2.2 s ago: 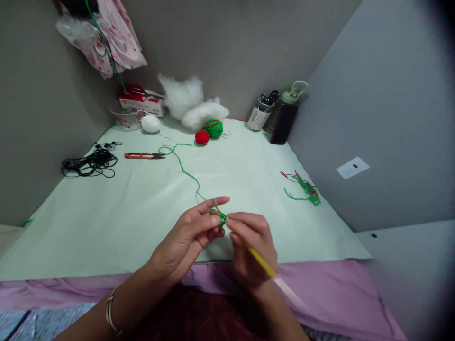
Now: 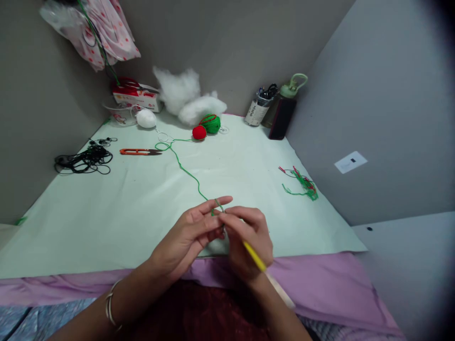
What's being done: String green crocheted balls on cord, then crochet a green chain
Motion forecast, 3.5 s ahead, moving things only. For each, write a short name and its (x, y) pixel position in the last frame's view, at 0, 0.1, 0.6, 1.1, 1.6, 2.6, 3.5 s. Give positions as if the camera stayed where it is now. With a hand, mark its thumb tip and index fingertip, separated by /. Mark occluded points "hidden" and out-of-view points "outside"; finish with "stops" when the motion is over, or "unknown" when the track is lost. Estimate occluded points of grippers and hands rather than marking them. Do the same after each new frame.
yellow-handled crochet hook: (254, 256) (279, 229) (270, 216) (281, 226) (268, 255) (271, 217) (271, 217)
right hand: (233, 223)/(225, 215) (244, 218)/(235, 215) (246, 210)/(238, 210) (249, 219)/(238, 218) (230, 227)/(219, 221) (249, 212)/(239, 213) (245, 210)/(234, 209)

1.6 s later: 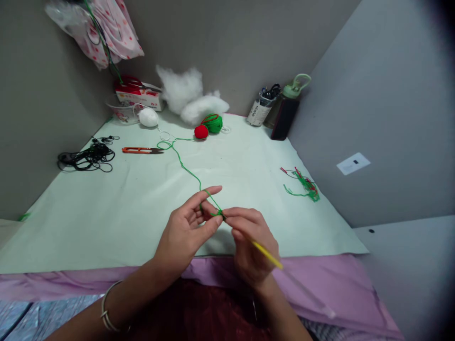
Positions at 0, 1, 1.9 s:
yellow-handled crochet hook: (269, 256) (273, 218) (272, 217)
right hand: (230, 227)/(220, 221) (250, 212)/(240, 213) (246, 210)/(235, 209)

